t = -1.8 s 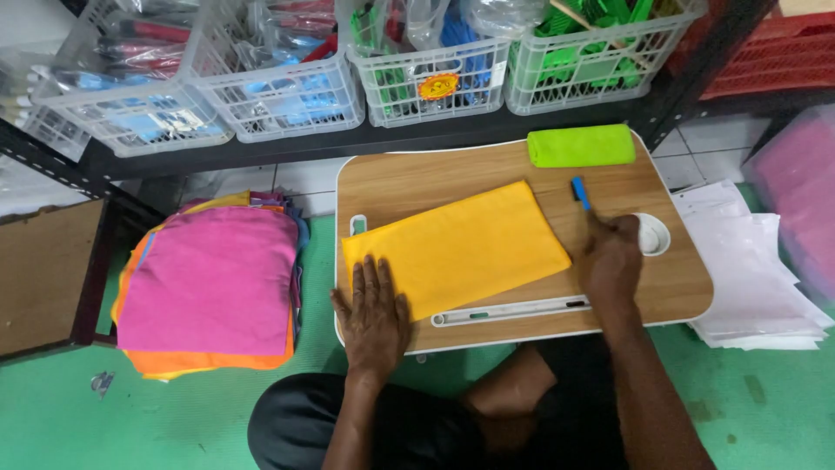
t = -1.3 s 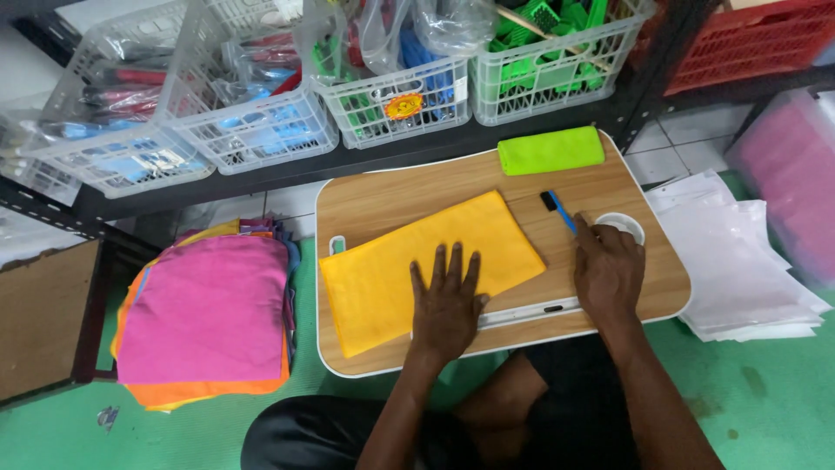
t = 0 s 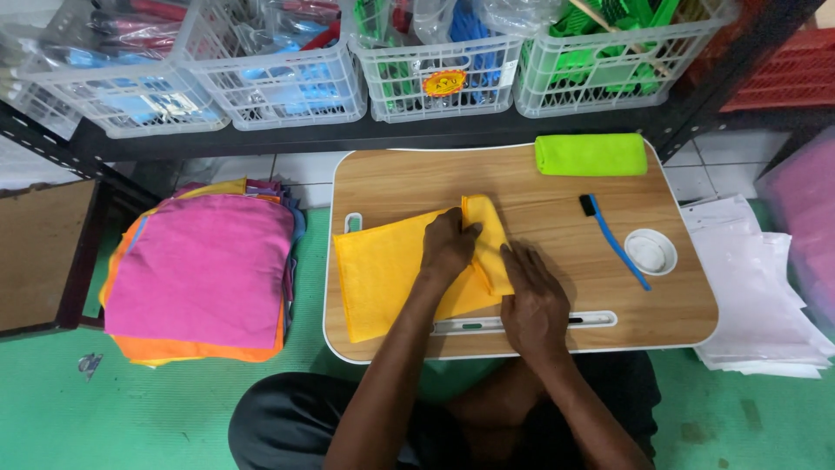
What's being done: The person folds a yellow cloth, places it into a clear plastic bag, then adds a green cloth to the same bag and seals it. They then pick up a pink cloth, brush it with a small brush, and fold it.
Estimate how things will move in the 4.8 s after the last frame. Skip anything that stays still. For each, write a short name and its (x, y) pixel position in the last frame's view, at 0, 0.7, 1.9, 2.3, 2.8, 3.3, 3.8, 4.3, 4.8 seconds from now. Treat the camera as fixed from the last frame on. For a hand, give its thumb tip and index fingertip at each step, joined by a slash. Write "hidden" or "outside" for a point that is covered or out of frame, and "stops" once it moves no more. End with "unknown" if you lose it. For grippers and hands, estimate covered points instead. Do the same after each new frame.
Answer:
yellow cloth: (415, 270) (412, 268) (417, 270) (401, 271) (400, 269) (387, 266) (364, 268) (368, 276) (404, 282)
left hand: (480, 224)/(469, 229) (480, 227)/(450, 202) (470, 231)/(464, 223) (499, 214)/(461, 221) (459, 221)/(436, 205) (447, 228)/(438, 188) (380, 262)/(387, 220) (370, 250)/(370, 228) (361, 300)/(408, 277)
right hand: (514, 288)/(502, 247) (507, 302)/(500, 252) (483, 285)/(518, 269) (484, 286)/(491, 281) (472, 299)/(458, 266) (470, 299)/(448, 269) (414, 259)/(418, 216) (438, 281)/(435, 238) (461, 378)/(444, 316)

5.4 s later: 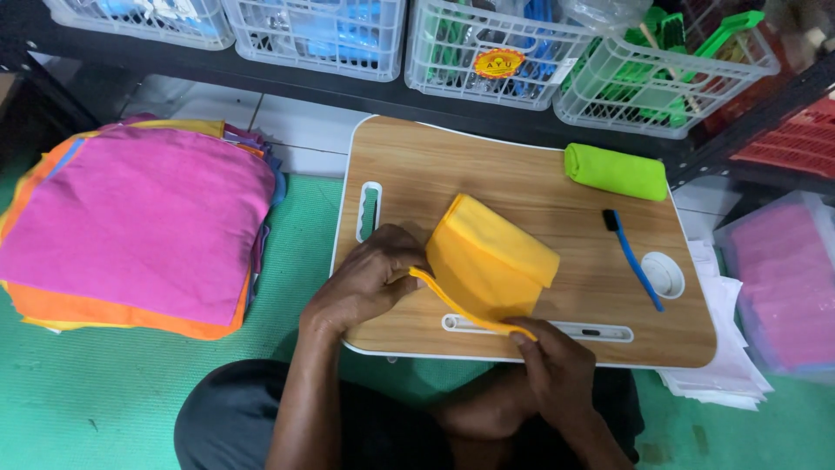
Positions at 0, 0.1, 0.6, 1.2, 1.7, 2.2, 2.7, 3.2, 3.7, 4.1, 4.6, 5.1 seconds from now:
yellow cloth: (488, 264) (489, 273) (493, 273) (496, 276) (497, 273) (500, 271) (510, 261) (506, 258) (503, 254) (495, 244) (495, 246) (541, 288)
left hand: (424, 283)/(438, 275) (426, 277)/(432, 270) (435, 266)/(430, 253) (434, 278)/(442, 273) (443, 281)/(449, 268) (442, 285)/(449, 271) (461, 287)/(468, 244) (465, 234)/(457, 229) (461, 220)/(456, 209) (458, 222)/(457, 207) (460, 220)/(465, 203) (510, 282)/(506, 263)
right hand: (520, 335)/(510, 324) (533, 320)/(529, 310) (528, 313)/(536, 300) (534, 315)/(542, 311) (535, 307)/(546, 303) (523, 341)/(535, 310) (561, 287)/(551, 274) (564, 265)/(552, 262) (550, 255)/(550, 250) (477, 278)/(505, 223) (522, 259)/(522, 230) (557, 308)/(560, 277)

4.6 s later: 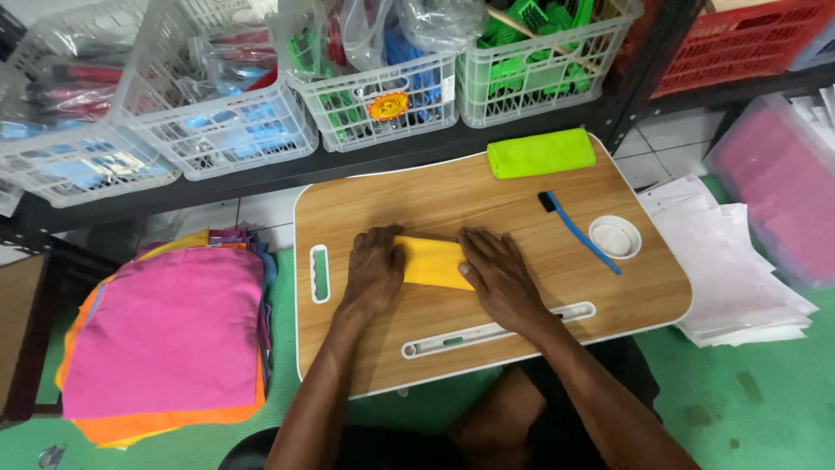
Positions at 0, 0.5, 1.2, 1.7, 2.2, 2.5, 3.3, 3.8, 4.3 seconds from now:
yellow cloth: (436, 262) (480, 289) (498, 304) (524, 206) (554, 192) (567, 179) (577, 193) stops
small blue brush: (578, 232) (578, 232) (578, 232) (565, 246) (518, 296) (527, 291) (501, 286) (366, 204) (360, 215)
clear plastic bag with white back: hidden hidden hidden hidden hidden hidden (728, 265) (728, 265) (713, 275)
left hand: (399, 249)/(403, 231) (450, 293)/(442, 276) (464, 292)/(458, 283) (473, 203)/(469, 199) (517, 184)/(499, 184) (516, 178)/(510, 166) (464, 291)/(470, 281) (341, 228)/(344, 229) (406, 274)/(403, 255)
right hand: (462, 266)/(458, 238) (501, 303)/(498, 272) (529, 292)/(521, 274) (607, 268)/(597, 263) (564, 300)/(546, 288) (571, 237)/(557, 207) (706, 325)/(699, 284) (708, 349)/(687, 328) (724, 356)/(694, 340)

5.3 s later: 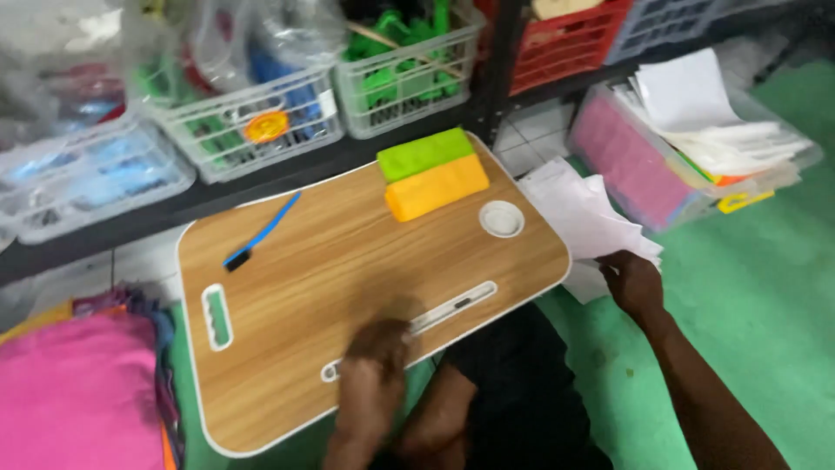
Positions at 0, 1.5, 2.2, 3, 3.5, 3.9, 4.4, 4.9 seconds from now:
yellow cloth: (437, 187) (437, 187) (437, 187) (437, 187) (437, 187) (437, 187) (437, 187) (419, 185)
clear plastic bag with white back: (587, 228) (714, 268) (364, 219) (338, 302) (293, 320) (305, 309) (290, 315) (263, 304)
left hand: (400, 339)/(412, 331) (673, 288)/(673, 284) (431, 379)/(410, 332) (425, 352)/(428, 340) (408, 390)/(412, 344) (375, 369)/(376, 355) (367, 364)/(368, 333) (355, 352)/(355, 355)
right hand: (604, 266)/(598, 261) (684, 287)/(682, 303) (453, 339)/(446, 355) (438, 361)/(440, 372) (371, 337)/(339, 304) (342, 310)/(312, 278) (348, 367)/(325, 360) (439, 185)/(418, 164)

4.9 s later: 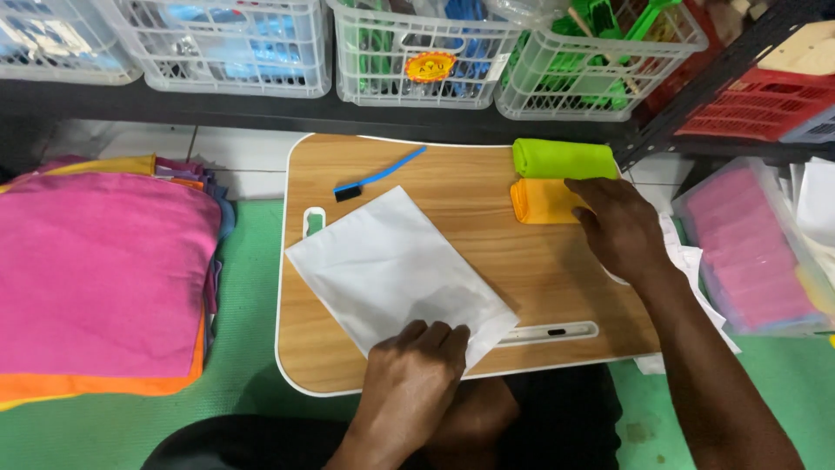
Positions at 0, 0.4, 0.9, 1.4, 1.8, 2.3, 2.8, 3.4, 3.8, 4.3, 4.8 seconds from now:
yellow cloth: (551, 201) (552, 208) (585, 266) (533, 374) (531, 389) (502, 377) (487, 373) (462, 334) (448, 322) (423, 300) (409, 285)
clear plastic bag with white back: (398, 278) (405, 273) (396, 268) (397, 274) (422, 265) (448, 262) (477, 248) (456, 238) (439, 252) (443, 264) (442, 270)
left hand: (446, 356)/(449, 361) (449, 354)/(446, 367) (457, 333)/(447, 345) (465, 321)/(468, 323) (473, 336)/(483, 326) (509, 362)/(513, 347) (474, 331)/(448, 291) (457, 315)/(448, 295) (429, 296)/(427, 284) (423, 293)/(420, 280) (426, 297)/(420, 278)
right hand: (581, 212)/(570, 182) (560, 212)/(545, 188) (571, 270)/(576, 255) (513, 347)/(523, 354) (491, 357)/(503, 362) (501, 360)/(485, 348) (485, 350)/(473, 321) (490, 374)/(487, 356) (492, 371)/(481, 356) (475, 360)/(461, 320) (458, 350)/(452, 305)

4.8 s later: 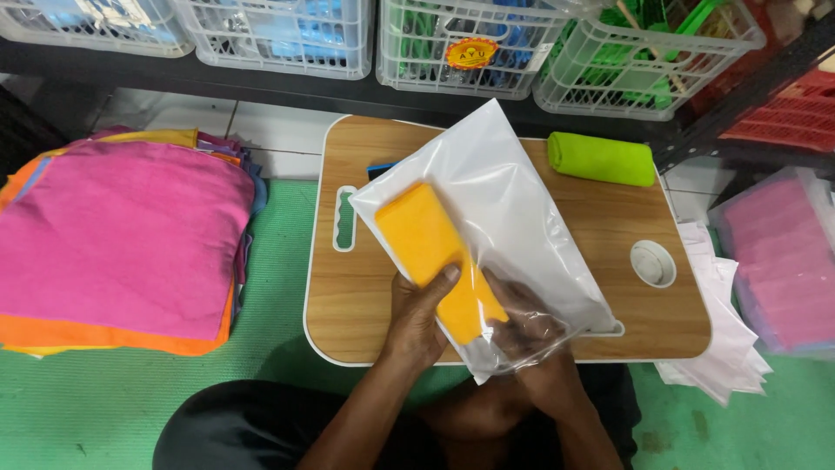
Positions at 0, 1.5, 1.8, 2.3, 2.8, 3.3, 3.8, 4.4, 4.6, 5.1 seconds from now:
yellow cloth: (438, 261) (412, 260) stops
lime green cloth: (600, 159) (594, 173) (541, 258) (558, 302) (638, 317) (576, 366) (557, 325) (544, 310) (525, 291) (494, 250)
clear plastic bag with white back: (480, 238) (452, 242) (452, 242) (452, 242) (453, 255) (460, 254) (463, 247) (454, 250) stops
left hand: (457, 270)/(451, 252) (477, 282)/(486, 255) (537, 329)/(523, 266) (524, 332)/(520, 310) (538, 361)/(523, 298) (511, 320)/(511, 295) (524, 332)/(527, 305) (533, 330)/(537, 301) (535, 337)/(543, 309) (539, 341)/(550, 307)
right hand: (486, 322)/(482, 280) (599, 180)/(602, 151) (583, 275)/(554, 246) (563, 348)/(572, 284) (652, 328)/(640, 312) (572, 355)/(545, 336) (557, 312)/(553, 316) (561, 357)/(586, 312) (547, 326)/(578, 305) (541, 299)/(576, 292)

